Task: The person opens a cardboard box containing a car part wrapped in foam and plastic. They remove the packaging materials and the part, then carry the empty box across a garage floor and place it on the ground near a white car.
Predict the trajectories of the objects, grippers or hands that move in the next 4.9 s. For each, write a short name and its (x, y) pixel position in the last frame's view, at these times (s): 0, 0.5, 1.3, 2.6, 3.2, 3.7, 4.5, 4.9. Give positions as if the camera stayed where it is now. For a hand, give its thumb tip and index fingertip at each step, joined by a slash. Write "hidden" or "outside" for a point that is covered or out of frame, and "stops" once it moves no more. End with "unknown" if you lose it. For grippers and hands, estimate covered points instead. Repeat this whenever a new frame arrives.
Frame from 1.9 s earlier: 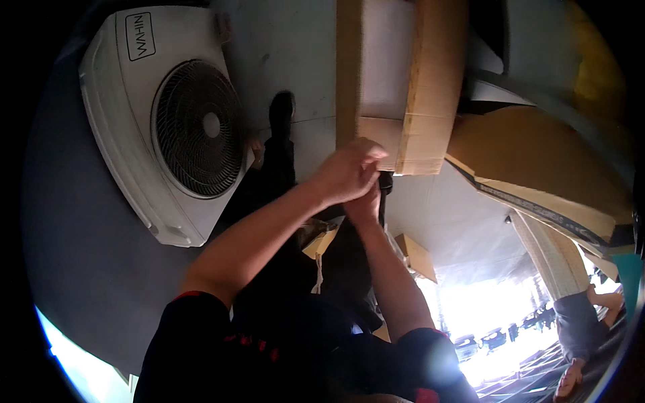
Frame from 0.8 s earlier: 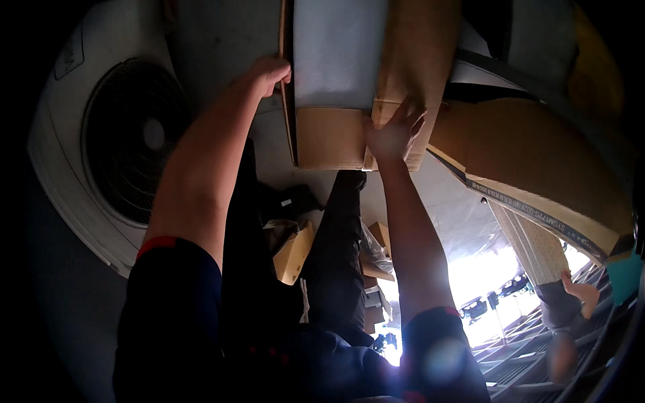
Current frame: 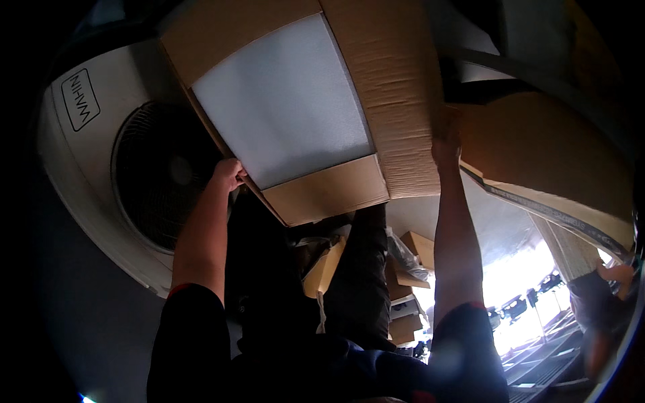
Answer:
brown cardboard box with foam lining: (292, 106) (289, 106) (280, 100) (275, 92) (302, 122) (290, 121) stops
white foam sheet: (285, 101) (285, 101) (285, 101) (285, 101) (285, 101) (285, 101) (285, 101) (306, 124)
left hand: (246, 163)/(245, 164) (248, 161)/(248, 161) (241, 62)/(227, 29) (307, 113)/(312, 85) (350, 264)/(355, 255) (336, 231)/(336, 227) (351, 161)/(377, 140) (360, 162)/(369, 138)
right hand: (436, 126)/(446, 109) (381, 115)/(374, 112) (367, 122)/(381, 113) (377, 123)/(388, 113) (373, 116)/(381, 107) (372, 148)/(386, 129) (389, 178)/(396, 168) (390, 178)/(398, 168)

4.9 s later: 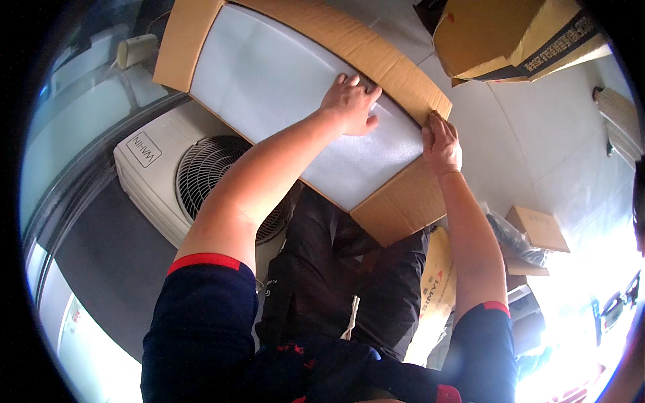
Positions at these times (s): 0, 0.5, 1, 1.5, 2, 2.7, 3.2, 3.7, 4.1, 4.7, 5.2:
white foam sheet: (300, 101) (248, 174) (249, 186) (233, 182) stops
black car part wrapped in plastic: hidden (307, 108) (307, 108) (307, 108) (307, 108) (303, 105) (299, 105) (295, 94) (314, 97) (316, 93) (312, 106)
left hand: (372, 116)/(372, 90) (286, 230)/(275, 225) (303, 170)/(304, 144) (333, 137)/(345, 109) (337, 126)/(339, 117) (331, 137)/(341, 116) (330, 137)/(339, 110) (298, 126)/(297, 121) (306, 135)/(321, 131) (307, 127)/(321, 123) (256, 55)/(242, 58)
right hand: (426, 126)/(432, 112) (418, 134)/(423, 119) (368, 153)/(381, 131) (371, 151)/(389, 136) (372, 163)/(378, 153) (380, 161)/(381, 157) (379, 149)/(379, 134) (301, 109)/(309, 83) (313, 74)/(338, 77) (315, 76)/(340, 80) (302, 81)/(324, 76)

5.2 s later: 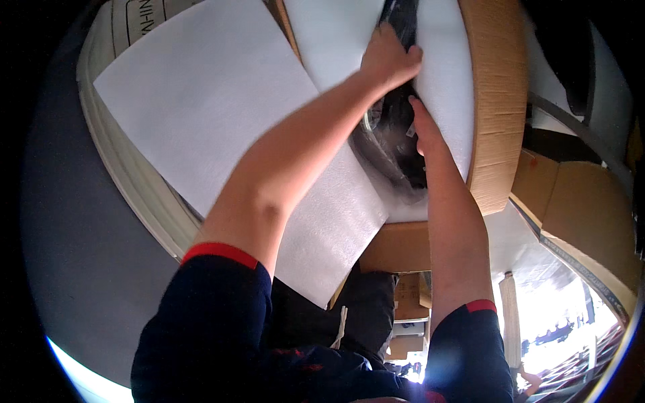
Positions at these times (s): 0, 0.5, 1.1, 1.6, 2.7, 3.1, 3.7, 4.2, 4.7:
black car part wrapped in plastic: (391, 116) (394, 109) (388, 110) (387, 115) (383, 125) (381, 119) (366, 109) stops
left hand: (416, 41)/(387, 18) (418, 35)/(401, 2) (415, 31)/outside (409, 43)/outside (409, 47)/outside (403, 45)/outside (397, 33)/outside (399, 40)/outside (401, 42)/outside
right hand: (411, 94)/(419, 96) (415, 98)/(426, 98) (410, 95)/(417, 97) (407, 105)/(410, 111) (405, 113)/(410, 121) (426, 222)/(420, 212) (422, 177)/(422, 173) (420, 180)/(410, 176) (422, 179)/(415, 179)

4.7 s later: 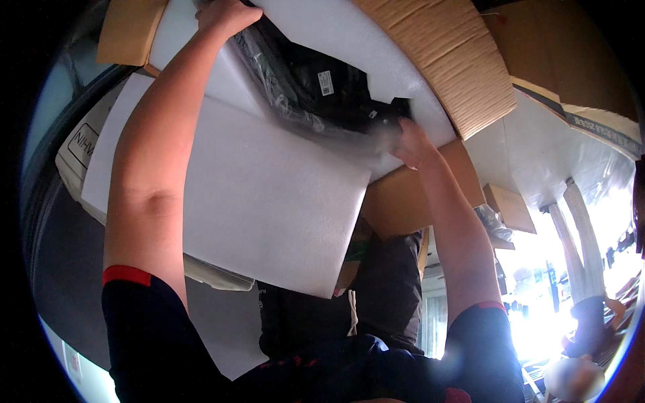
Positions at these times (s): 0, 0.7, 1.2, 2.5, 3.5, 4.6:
black car part wrapped in plastic: (304, 83) (305, 80) (303, 83) (294, 71) (297, 70) (317, 71)
left hand: (257, 9)/outside (257, 14)/outside (256, 13)/outside (327, 121)/(350, 74) (341, 119)/(341, 97) (337, 152)/(339, 121)
right hand: (398, 114)/(390, 118) (397, 116)/(391, 123) (395, 124)/(389, 132) (393, 120)/(385, 132) (394, 118)/(385, 128) (399, 135)/(395, 135)

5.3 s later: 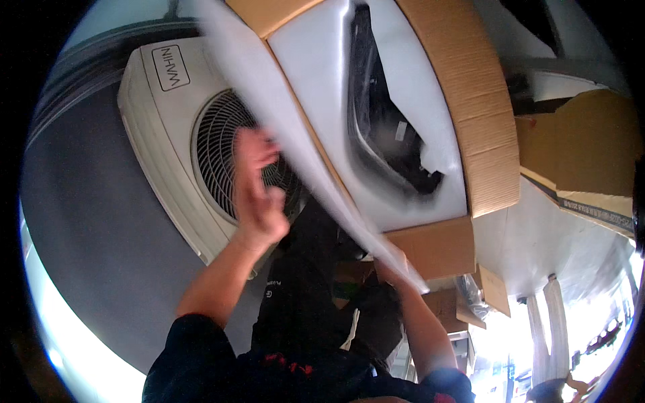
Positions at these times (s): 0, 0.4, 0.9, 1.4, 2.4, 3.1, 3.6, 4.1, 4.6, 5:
brown cardboard box with foam lining: (373, 116) (373, 116) (373, 116) (373, 116) (365, 123) (370, 117) (363, 111) (356, 107) (359, 98) (366, 96)
white foam sheet: (292, 141) (336, 143) (377, 132) (369, 129) (359, 102) stops
left hand: (273, 186)/(250, 138) (388, 165)/(396, 136) (298, 130)/(277, 126) (337, 147)/(334, 112) (306, 148)/(304, 143) (302, 181)/(311, 180) (296, 203)/(296, 203) (310, 207)/(301, 196) (255, 14)/outside outside
right hand: (368, 245)/(367, 235) (394, 235)/(391, 232) (404, 244)/(404, 239) (399, 223)/(396, 221) (396, 200)/(405, 193) (445, 199)/(464, 211) (448, 194)/(464, 200) (440, 199)/(459, 202) (451, 205)/(464, 201) (455, 211)/(466, 208)

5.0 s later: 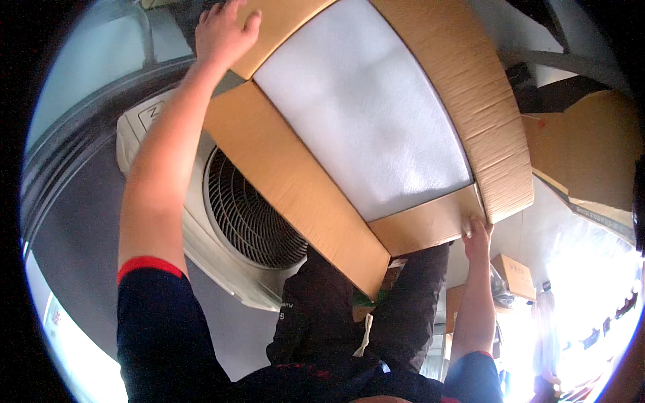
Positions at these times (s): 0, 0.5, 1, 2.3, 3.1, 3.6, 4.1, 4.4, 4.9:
brown cardboard box with foam lining: (368, 121) (369, 126) (383, 149) (394, 188) (374, 172) (387, 184) (495, 314) (536, 335) (591, 346)
left hand: (243, 18)/(232, 4) (231, 36)/(214, 36) (278, 90)/(263, 74) (406, 94)/(456, 71) (384, 59)/(393, 52) (420, 75)/(413, 67) (566, 319)/(585, 291) unknown
right hand: (471, 218)/(481, 212) (468, 217)/(477, 211) (394, 204)/(431, 222) (493, 255)/(486, 246) (334, 227)/(306, 234) (333, 248)/(321, 251) (439, 385)/(425, 389) (500, 399)/(485, 402) (560, 400)/outside

